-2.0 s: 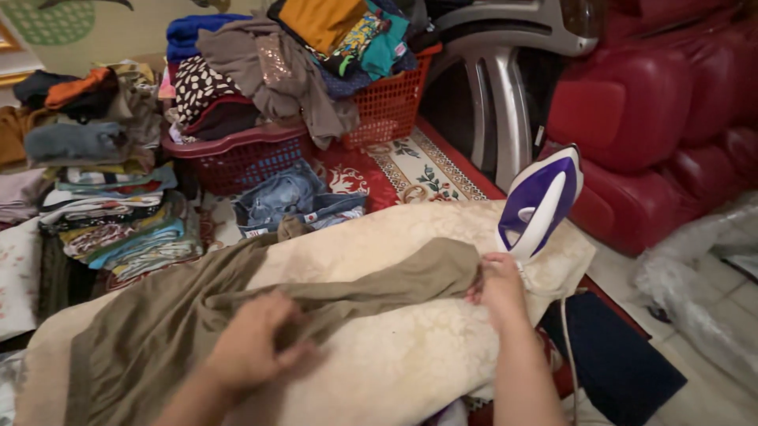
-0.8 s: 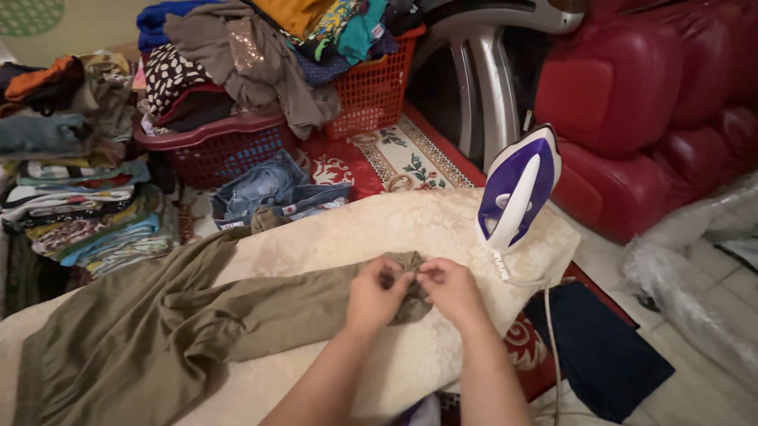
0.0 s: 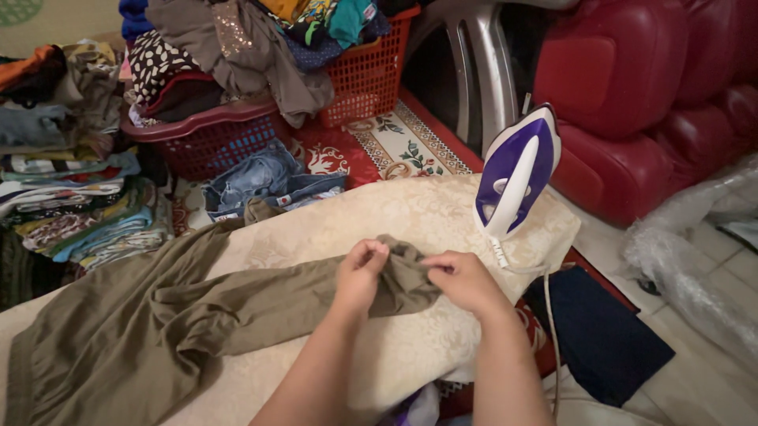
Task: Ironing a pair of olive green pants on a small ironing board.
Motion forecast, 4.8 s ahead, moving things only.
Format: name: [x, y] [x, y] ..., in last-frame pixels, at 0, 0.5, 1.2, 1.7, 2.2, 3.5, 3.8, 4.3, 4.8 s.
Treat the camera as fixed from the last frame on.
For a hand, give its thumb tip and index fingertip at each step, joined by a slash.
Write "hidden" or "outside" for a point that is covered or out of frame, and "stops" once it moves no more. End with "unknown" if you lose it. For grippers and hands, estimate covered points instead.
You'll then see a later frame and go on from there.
olive green pants: [207, 319] [209, 316] [208, 313] [210, 314] [211, 311] [247, 288] [244, 312] [207, 340] [222, 333]
left hand: [385, 250]/[384, 252] [417, 273]/[399, 256] [406, 267]/[398, 244] [406, 265]/[402, 245] [409, 270]/[410, 252] [287, 302]/[295, 295] [124, 383]/[86, 397] [4, 401]/[26, 398] [2, 386]/[13, 397]
right hand: [432, 271]/[422, 262] [452, 234]/[443, 239] [426, 264]/[426, 261] [470, 247]/[468, 242] [482, 235]/[488, 242] [482, 295]/[484, 279] [473, 283]/[487, 264] [513, 273]/[513, 270] [536, 301]/[535, 295]

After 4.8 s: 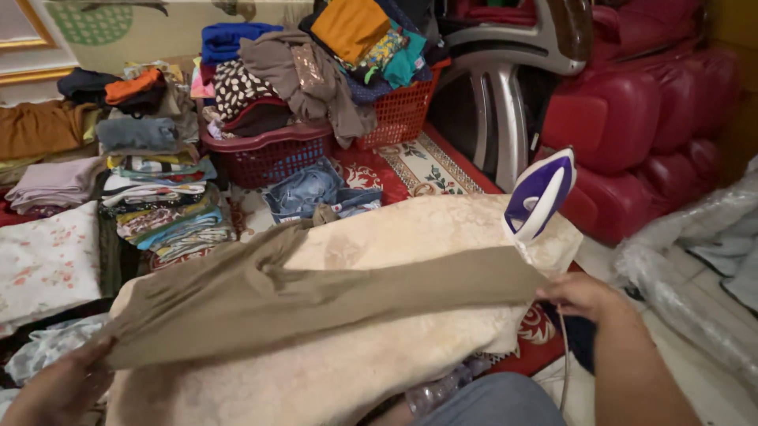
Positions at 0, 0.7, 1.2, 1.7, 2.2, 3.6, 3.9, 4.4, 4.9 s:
olive green pants: [296, 303] [312, 308] [290, 274] [294, 304] [288, 307] [291, 304] [292, 298] [298, 290] [289, 275]
left hand: [106, 341]/[114, 351] [153, 246]/[171, 242] unknown
right hand: [538, 287]/[535, 285] [482, 218]/[483, 215] [495, 243]/[502, 242] [498, 266]/[511, 265] [492, 253]/[487, 232] [486, 250]/[495, 246] [492, 232]/[489, 226] [487, 242]/[480, 221] [467, 284]/[444, 258]

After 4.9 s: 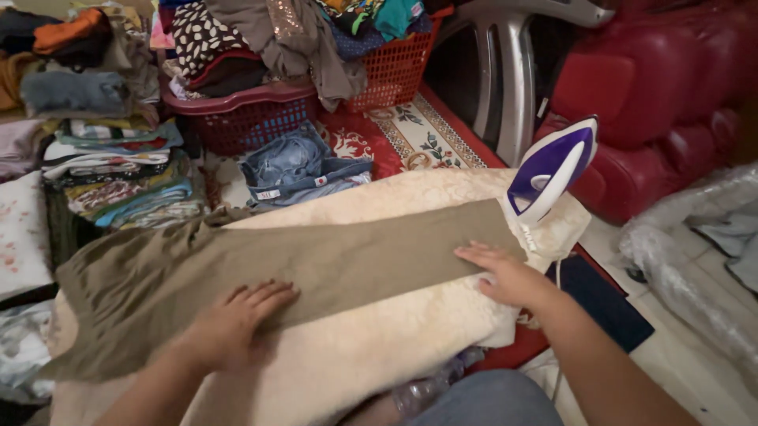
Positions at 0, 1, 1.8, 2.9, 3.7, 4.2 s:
olive green pants: [278, 270] [283, 301] [280, 290] [275, 275] [278, 296] [278, 296]
left hand: [265, 352]/[298, 289] [125, 308]/[75, 318] [213, 271]/[221, 245] [315, 313]/[310, 264] [405, 354]/[394, 302] [449, 401]/[458, 339]
right hand: [482, 282]/[457, 251] [470, 278]/[455, 243] [445, 251]/[440, 227] [442, 264]/[435, 235] [468, 343]/[456, 335] [472, 367]/[470, 345]

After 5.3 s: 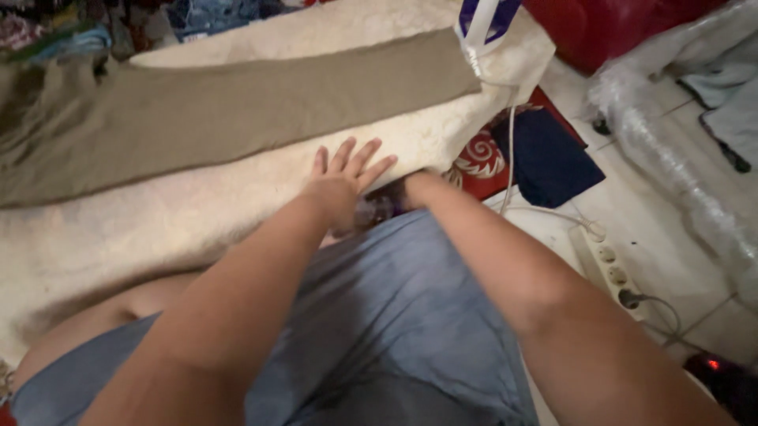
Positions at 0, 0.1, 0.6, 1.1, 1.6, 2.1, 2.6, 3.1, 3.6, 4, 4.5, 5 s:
olive green pants: [201, 118] [201, 118] [201, 118] [201, 118] [201, 118] [201, 118] [201, 118] [203, 128] [217, 135] [209, 131] [196, 116] [196, 116]
clear spray bottle with purple label: [377, 211] [377, 211] [372, 210] [377, 167] [471, 150] [468, 159] [391, 169] [290, 185] [189, 212] [240, 214] [345, 199] [454, 169]
left hand: [349, 235]/[394, 156] [342, 235]/[393, 157] [348, 235]/[390, 160] [395, 183]/[387, 153] [393, 123]/[386, 108] [328, 112]/[321, 105] [188, 137]/[184, 129] [55, 159]/outside [9, 156]/[4, 176] outside [141, 114]/[111, 94] [266, 105]/[245, 85]
right hand: [403, 202]/[393, 181] [404, 204]/[394, 181] [393, 213]/[388, 197] [420, 124]/[417, 87] [447, 90]/[454, 68] [445, 87]/[440, 90] [354, 101]/[350, 108] [240, 134]/[248, 140] [114, 175]/[116, 172] [174, 181]/[175, 177] [304, 138]/[305, 133] [440, 106]/[441, 100]

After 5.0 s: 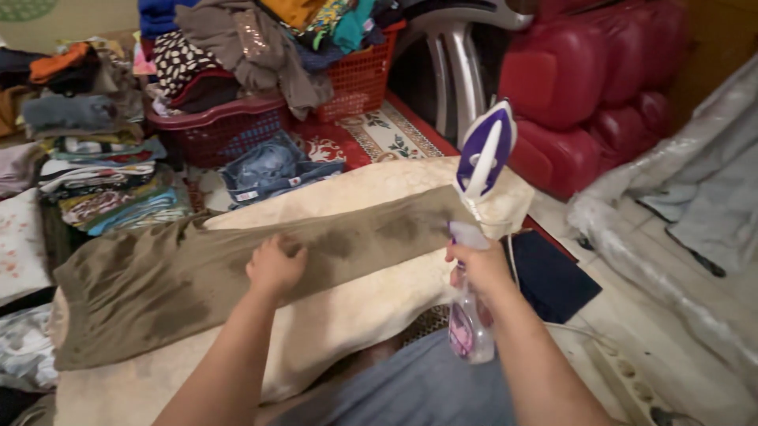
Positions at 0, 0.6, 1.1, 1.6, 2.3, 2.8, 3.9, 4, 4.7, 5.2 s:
olive green pants: [249, 270] [249, 270] [249, 270] [249, 270] [249, 270] [249, 270] [249, 270] [249, 270] [241, 273] [229, 275]
purple and white iron: [486, 151] [486, 151] [486, 151] [486, 151] [494, 132] [418, 212] [326, 263] [317, 260] [294, 272] [328, 266]
clear spray bottle with purple label: [469, 303] [574, 301] [561, 320] [587, 310] [587, 310] [587, 310] [587, 310] [587, 310] hidden hidden
left hand: [305, 252]/[288, 237] [487, 275]/[481, 255] [512, 298]/[506, 275] [468, 258]/[461, 235] [286, 272]/[272, 254] [301, 253]/[292, 236] [183, 309]/[166, 288] [185, 309]/[164, 288] [110, 331]/[54, 326] [93, 315]/[81, 334]
right hand: [449, 251]/[449, 246] [562, 276]/[570, 272] [552, 309]/[564, 304] [545, 248]/[567, 237] [486, 156]/[503, 140] [397, 196]/[407, 179] [322, 261]/[326, 241] [312, 262]/[319, 243] [294, 271]/[300, 249] [334, 262]/[335, 243]

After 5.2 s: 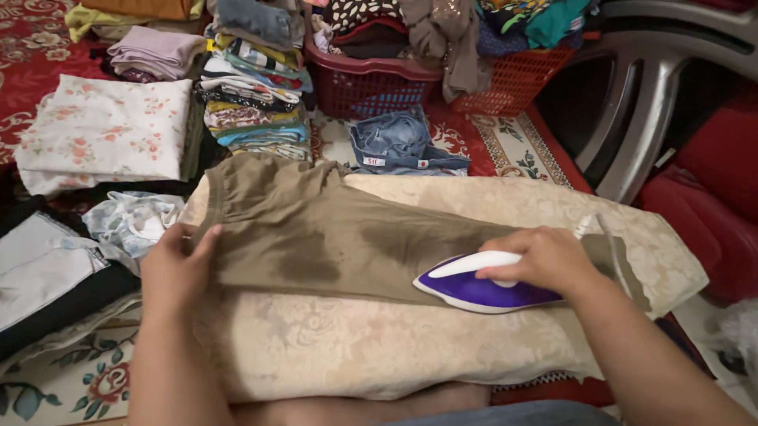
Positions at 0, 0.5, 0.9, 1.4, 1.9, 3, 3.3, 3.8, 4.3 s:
olive green pants: [370, 246] [361, 231] [351, 213] [352, 242] [343, 243] [332, 222] [332, 222] [332, 222] [313, 233]
purple and white iron: [488, 282] [404, 272] [319, 273] [413, 280] [439, 278] [268, 263] [281, 263] [284, 263] [309, 250]
left hand: [219, 230]/[199, 243] [213, 229]/[198, 236] [207, 227]/[198, 231] [211, 230]/[202, 234] [213, 226]/[201, 228] [175, 220]/[174, 223] [167, 219]/[166, 224] [172, 217]/[172, 221] [216, 220]/[205, 224]
right hand: [483, 276]/[484, 253] [402, 274]/[408, 243] [305, 275]/[321, 245] [411, 283]/[417, 253] [439, 274]/[447, 248] [246, 258]/[270, 235] [265, 262]/[285, 237] [267, 258]/[291, 234] [289, 240]/[310, 221]

